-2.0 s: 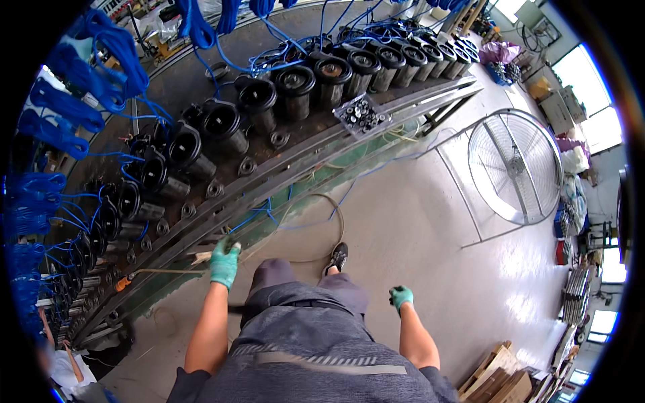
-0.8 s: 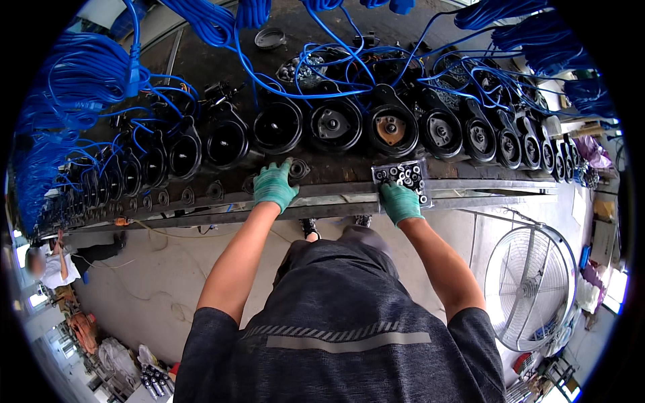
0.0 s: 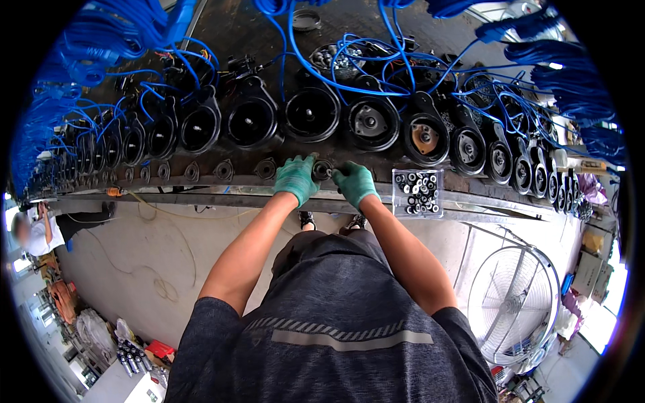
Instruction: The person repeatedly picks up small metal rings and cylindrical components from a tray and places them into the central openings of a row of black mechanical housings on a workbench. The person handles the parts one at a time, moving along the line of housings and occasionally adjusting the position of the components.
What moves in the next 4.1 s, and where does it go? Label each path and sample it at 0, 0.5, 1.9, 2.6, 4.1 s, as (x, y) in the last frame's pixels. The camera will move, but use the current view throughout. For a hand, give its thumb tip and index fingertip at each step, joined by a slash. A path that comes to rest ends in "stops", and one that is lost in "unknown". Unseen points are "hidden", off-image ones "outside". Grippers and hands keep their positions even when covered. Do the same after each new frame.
clear plastic parts tray: (417, 193) (417, 193) (417, 193) (417, 193) (313, 178)
triangular metal flange plate: (322, 170) (323, 168) (323, 167) (306, 108) (310, 112)
left hand: (314, 183)/(312, 154) (320, 176)/(311, 157) (305, 175)/(307, 163) (255, 206)/(257, 197) (245, 215)/(248, 206)
right hand: (333, 173)/(335, 173) (332, 169)/(338, 166) (331, 170)/(332, 164) (321, 122)/(319, 117) (322, 186)/(323, 177)

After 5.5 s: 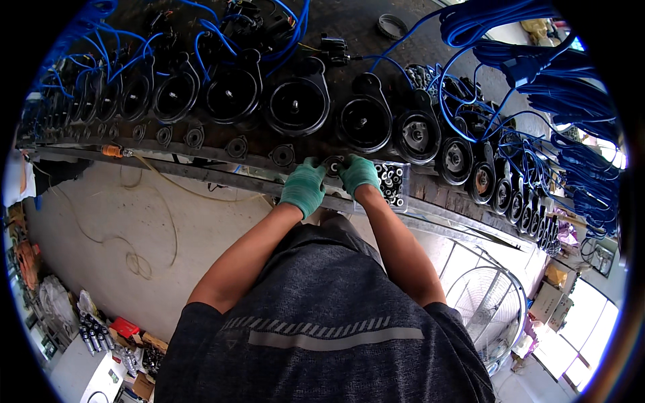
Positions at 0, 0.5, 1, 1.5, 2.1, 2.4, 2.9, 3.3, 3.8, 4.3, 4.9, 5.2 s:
triangular metal flange plate: (335, 166) (335, 166) (334, 163) (331, 162) (374, 131) (361, 119) stops
left hand: (318, 182)/(324, 167) (321, 188)/(329, 169) (322, 180)/(329, 168) (315, 176)/(317, 154) (283, 189)/(279, 167) (278, 194)/(276, 173) (278, 194)/(278, 178) (274, 195)/(273, 180) (273, 176)/(273, 155) (274, 178)/(282, 156) stops
right hand: (341, 167)/(344, 163) (338, 167)/(341, 161) (337, 165)/(344, 161) (336, 166)/(338, 162) (380, 144)/(381, 135) (370, 138)/(368, 130) (371, 188)/(375, 178) (364, 184)/(371, 173) (287, 164)/(293, 152) (294, 160)/(303, 152) (293, 157)/(304, 149) (292, 154)/(302, 146)

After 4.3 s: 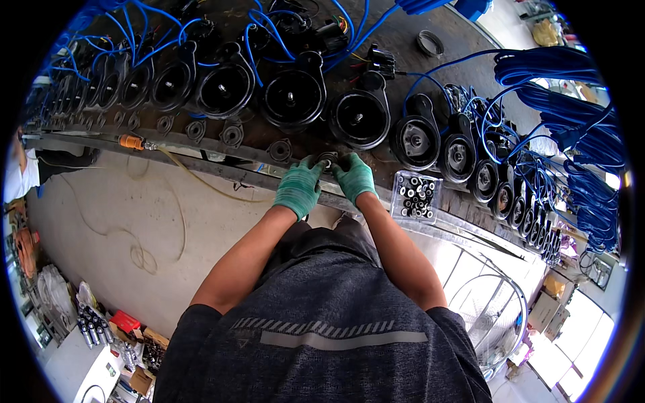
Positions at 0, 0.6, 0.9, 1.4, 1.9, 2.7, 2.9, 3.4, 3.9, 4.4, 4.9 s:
clear plastic parts tray: (415, 197) (415, 197) (415, 197) (415, 197) (415, 197) (415, 197) (408, 192) (338, 177) stops
triangular metal flange plate: (326, 162) (327, 161) (325, 161) (328, 158) (390, 150) (360, 117) stops
left hand: (314, 183)/(323, 162) (313, 183)/(323, 165) (316, 180)/(324, 163) (311, 175)/(313, 148) (279, 187)/(277, 169) (263, 211)/(261, 195) (260, 221)/(259, 204) (253, 201)/(252, 183) (243, 185)/(245, 170) (256, 175)/(258, 161) (271, 170)/(275, 152)
right hand: (333, 167)/(341, 159) (331, 164)/(341, 156) (329, 161)/(338, 152) (337, 168)/(337, 163) (377, 146)/(383, 143) (411, 194)/(417, 186) (426, 204)/(431, 200) (365, 190)/(369, 184) (329, 177)/(335, 167) (297, 159)/(299, 154) (290, 161)/(297, 151)

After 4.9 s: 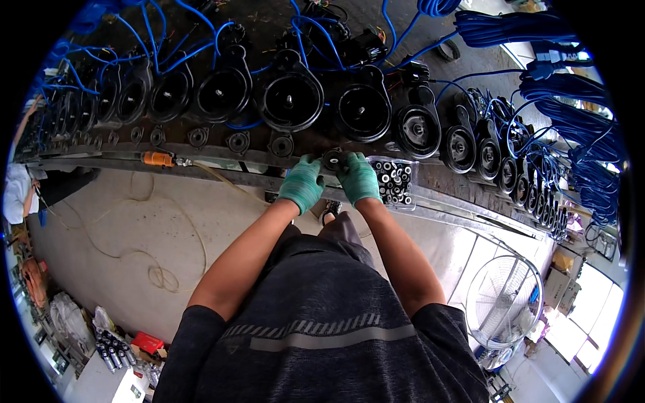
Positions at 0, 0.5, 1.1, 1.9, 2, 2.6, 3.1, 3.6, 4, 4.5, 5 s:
triangular metal flange plate: (334, 160) (332, 158) (332, 159) (332, 164) (346, 156) (352, 99) (350, 100) hidden hidden hidden hidden
small black and white seal ring: hidden hidden hidden hidden hidden hidden hidden (318, 158) (287, 148) stops
left hand: (319, 178)/(320, 160) (317, 180)/(327, 162) (318, 176)/(327, 161) (303, 179)/(300, 155) (286, 184)/(280, 163) (268, 200)/(264, 181) (269, 202)/(269, 185) (263, 188)/(262, 170) (273, 168)/(276, 146) (277, 169)/(282, 148) (275, 161)/(276, 141)
right hand: (337, 168)/(342, 158) (333, 164)/(341, 155) (333, 158)/(343, 147) (344, 175)/(345, 171) (359, 168)/(362, 164) (374, 130)/(373, 122) (369, 179)/(372, 169) (326, 161)/(326, 157) (288, 146)/(293, 149) (290, 147)/(299, 145) (294, 148)/(300, 143)

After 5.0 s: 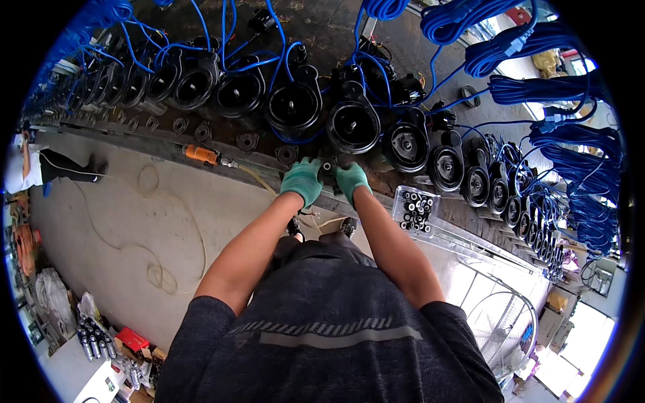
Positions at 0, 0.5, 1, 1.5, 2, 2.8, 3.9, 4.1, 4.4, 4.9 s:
clear plastic parts tray: (415, 212) (415, 212) (415, 212) (415, 212) (396, 204) (345, 186) stops
triangular metal flange plate: (326, 166) (327, 169) (359, 122) (355, 125) stops
small black and white seal ring: hidden hidden hidden hidden hidden hidden (319, 173) (296, 160) stops
left hand: (318, 178)/(320, 161) (312, 179)/(314, 155) (261, 223)/(257, 208) (254, 234)/(248, 221) (242, 255)/(235, 242) (199, 213)/(201, 198) (232, 167)/(235, 155) (256, 167)/(261, 152) (273, 172)/(281, 153) (274, 173)/(288, 157)
right hand: (333, 170)/(338, 167) (333, 176)/(334, 173) (371, 129)/(375, 124) (392, 177)/(392, 166) (411, 222)/(415, 218) (345, 198)/(355, 187) (314, 176)/(321, 170) (293, 167)/(302, 160) (293, 168)/(304, 161) (299, 162)/(308, 161)

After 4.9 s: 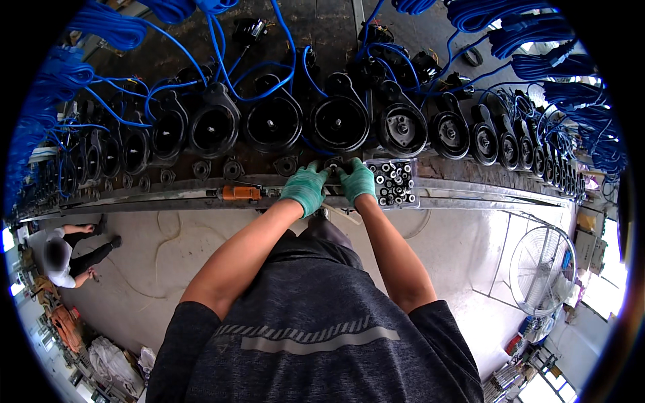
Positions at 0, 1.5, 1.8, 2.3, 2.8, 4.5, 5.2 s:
triangular metal flange plate: (334, 167) (329, 167) (326, 186) (326, 186) (327, 187) (332, 191) (356, 118)
small black and white seal ring: (334, 167) (329, 166) (324, 185) (322, 184) (324, 186) (328, 190) hidden
left hand: (320, 189)/(328, 168) (317, 175)/(314, 151) (318, 180)/(320, 165) (321, 193)/(319, 173) (321, 191)/(318, 170) (325, 193)/(327, 175) (288, 178)/(276, 142)
right hand: (338, 169)/(346, 165) (337, 171)/(339, 164) (340, 185)/(336, 171) (330, 191)/(332, 173) (335, 193)/(333, 169) (349, 191)/(341, 181) (363, 130)/(361, 117)

